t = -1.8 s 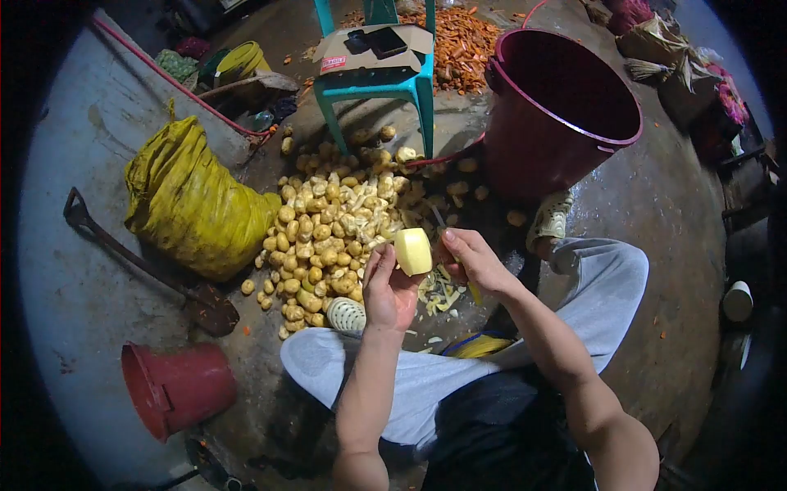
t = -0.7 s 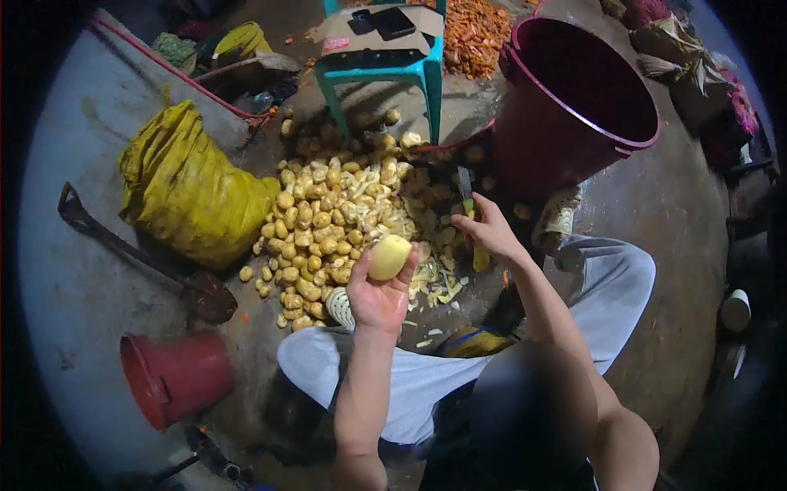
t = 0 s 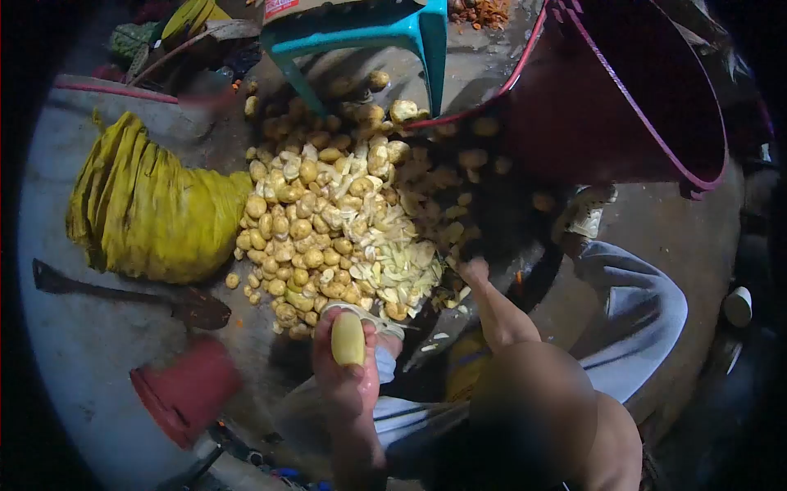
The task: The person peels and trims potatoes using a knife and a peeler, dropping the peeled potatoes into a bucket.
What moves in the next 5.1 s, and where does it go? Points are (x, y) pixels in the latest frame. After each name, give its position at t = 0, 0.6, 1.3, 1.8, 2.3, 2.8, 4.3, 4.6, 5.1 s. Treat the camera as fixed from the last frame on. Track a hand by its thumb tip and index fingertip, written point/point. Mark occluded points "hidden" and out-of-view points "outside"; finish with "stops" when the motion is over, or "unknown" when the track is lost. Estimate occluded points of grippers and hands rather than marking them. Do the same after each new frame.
peeled pale yellow potato: (348, 339) (371, 347) (398, 448) outside outside outside outside (613, 444) (682, 375)
knife with yellow-green handle: hidden hidden (501, 233) (545, 314) (561, 314) (566, 286) (569, 292) (611, 304) (740, 378)
green Y-shaped peeler: hidden hidden (461, 250) (491, 352) (506, 347) (502, 330) (488, 336) (536, 328) (721, 384)
left hand: (354, 369)/(332, 309) (386, 367)/(355, 312) (411, 375)/(378, 320) (461, 413)/(450, 352) (436, 435)/(449, 363) (433, 460)/(453, 390) (429, 359)/(461, 329) (527, 331)/(535, 323) (431, 284)/(435, 285)
right hand: (458, 261)/(470, 258) (452, 275)/(457, 269) (483, 232)/(486, 215) (492, 366)/(501, 310) (509, 358)/(514, 308) (509, 341)/(513, 292) (501, 341)/(518, 298) (554, 336)/(567, 292) (733, 376)/(737, 352)

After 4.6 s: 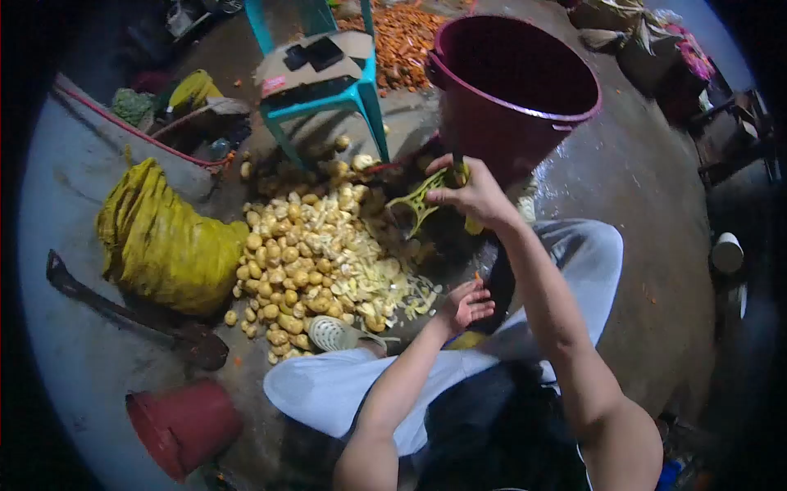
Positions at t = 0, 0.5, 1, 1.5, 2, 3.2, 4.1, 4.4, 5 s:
peeled pale yellow potato: (526, 270) (618, 251) (618, 251) (612, 207) (603, 169) (380, 250) (401, 240) (398, 238) (404, 240)
knife with yellow-green handle: (461, 176) (698, 229) (581, 282) (566, 245) (603, 198) (428, 192) (458, 160) (449, 177) (453, 177)
green Y-shaped peeler: (418, 201) (679, 246) (566, 289) (553, 257) (607, 227) (402, 225) (425, 194) (416, 224) (420, 213)
left hand: (470, 281)/(479, 279) (391, 271)/(395, 274) (395, 296)/(395, 297) (412, 291)/(408, 290) (470, 212)/(464, 206) (394, 267)/(376, 232) (393, 265)/(392, 223) (400, 265)/(388, 220) (394, 262)/(380, 226)
right hand: (427, 199)/(431, 179) (684, 229)/(677, 213) (576, 276)/(579, 278) (563, 246)/(570, 243) (594, 196)/(592, 181) (403, 227)/(405, 201) (429, 193)/(434, 165) (418, 221)/(419, 186) (422, 214)/(419, 177)

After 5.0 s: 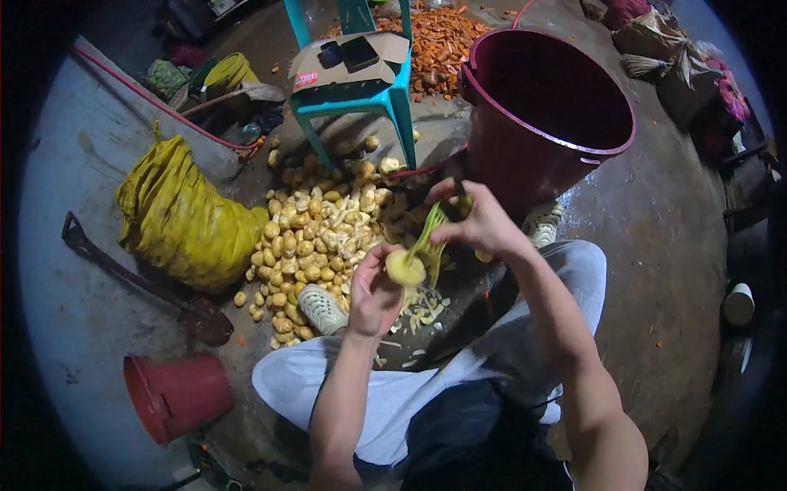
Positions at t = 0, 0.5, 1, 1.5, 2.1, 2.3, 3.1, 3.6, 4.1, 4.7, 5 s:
peeled pale yellow potato: (405, 268) hidden hidden hidden hidden (458, 205) (406, 273) (391, 253) (386, 247) (406, 266) (396, 259)
knife with yellow-green handle: (466, 206) (524, 178) (568, 188) (554, 190) (533, 184) (521, 177) (448, 171) (432, 169) (418, 180) (423, 188) (433, 174)
green Y-shaped peeler: (428, 238) (474, 196) (535, 206) (528, 200) (512, 207) (488, 201) (436, 211) (418, 220) (400, 235) (414, 245) (417, 231)
left hand: (394, 285)/(388, 245) (359, 250)/(364, 245) (428, 254)/(427, 251) (468, 187)/(461, 180) (468, 207)/(460, 188) (461, 222)/(459, 189) (399, 297)/(403, 244) (378, 273)/(384, 232) (365, 265)/(377, 241) (410, 285)/(401, 231) (395, 288)/(394, 231)
right hand: (429, 240)/(432, 202) (485, 191)/(493, 167) (558, 199)/(556, 175) (560, 195)/(548, 183) (528, 202)/(530, 178) (497, 195)/(506, 166) (441, 182)/(442, 177) (422, 178)/(423, 173) (412, 191)/(419, 181) (417, 199)/(423, 186) (425, 183)/(427, 170)

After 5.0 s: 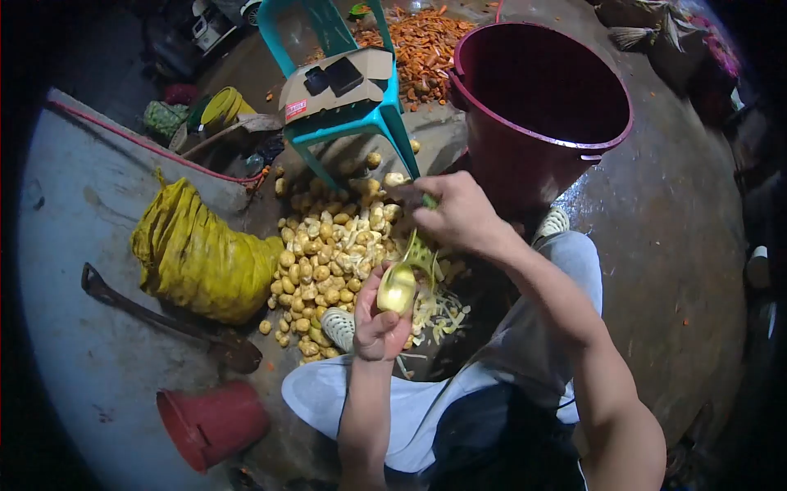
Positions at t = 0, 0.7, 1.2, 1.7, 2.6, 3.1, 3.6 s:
peeled pale yellow potato: (396, 291) (393, 291) (381, 289) (383, 286) (405, 297) (379, 293) (389, 288)
knife with yellow-green handle: (424, 199) (410, 212) (436, 179) (420, 200) (428, 195) (451, 168) (426, 198)
green Y-shaped peeler: (416, 259) (404, 277) (417, 233) (399, 259) (425, 258) (426, 222) (416, 260)
left hand: (395, 322)/(392, 262) (386, 319)/(382, 262) (373, 317)/(374, 263) (372, 309)/(377, 268) (413, 321)/(395, 286) (371, 318)/(366, 281) (391, 303)/(377, 266)
right hand: (416, 211)/(418, 196) (405, 228)/(406, 209) (417, 196)/(420, 181) (410, 215)/(409, 194) (414, 213)/(414, 199) (435, 174)/(439, 175) (409, 210)/(412, 202)

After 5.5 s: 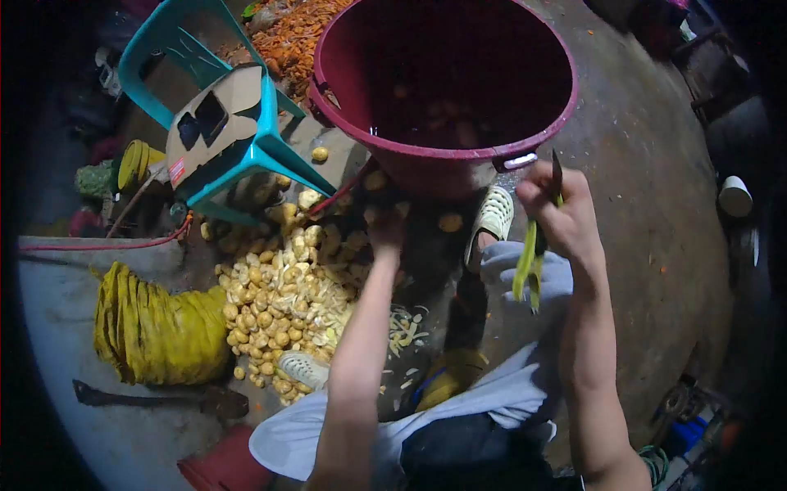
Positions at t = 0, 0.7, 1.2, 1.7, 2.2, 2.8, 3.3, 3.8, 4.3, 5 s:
knife with yellow-green handle: (557, 194) (473, 228) (427, 242) (323, 366) (313, 324) (322, 310) (294, 373) (297, 389) (299, 379) (300, 388)
green Y-shaped peeler: (530, 263) (475, 284) (437, 310) (381, 345) (340, 367) (348, 345) hidden hidden hidden hidden
large round potato: (450, 222) (376, 251) (331, 269) outside outside outside outside outside outside outside
left hand: (394, 220)/(392, 218) (451, 223)/(448, 210) (363, 266)/(357, 253) (319, 384)/(278, 348) (304, 424)/(270, 380) (249, 429)/(240, 373) (272, 428)/(252, 376) (284, 423)/(254, 375) (289, 440)/(252, 389) (294, 445)/(256, 386)
right hand: (522, 189)/(526, 195) (466, 245)/(470, 228) (422, 261)/(433, 244) (326, 376)/(331, 354) (323, 341)/(325, 320) (317, 323)/(323, 303) (293, 419)/(311, 377) (288, 413)/(320, 388) (303, 429)/(313, 381) (307, 434)/(325, 383)

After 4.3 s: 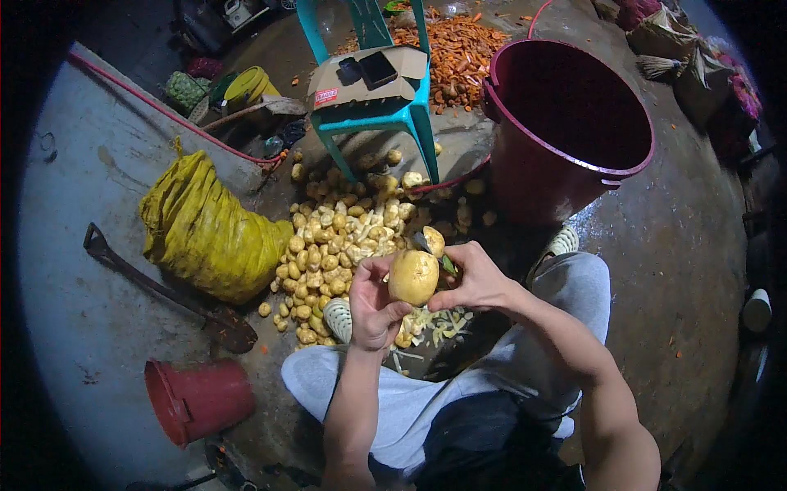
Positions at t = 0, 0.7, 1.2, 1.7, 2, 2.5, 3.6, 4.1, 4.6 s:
knife with yellow-green handle: (440, 259) (434, 270) (428, 278) (435, 258) (437, 260) (431, 275) (435, 258) (433, 276) (437, 256)
left hand: (409, 308)/(387, 255) (417, 311)/(395, 252) (411, 297)/(382, 251) (407, 307)/(401, 250) (412, 312)/(407, 256) (413, 310)/(387, 252) (418, 312)/(401, 249) (416, 312)/(388, 253) (412, 309)/(389, 246)
right hand: (426, 303)/(438, 275) (420, 315)/(450, 278) (420, 292)/(449, 281) (423, 315)/(440, 274) (424, 321)/(443, 281) (417, 309)/(451, 280) (423, 319)/(436, 273) stops

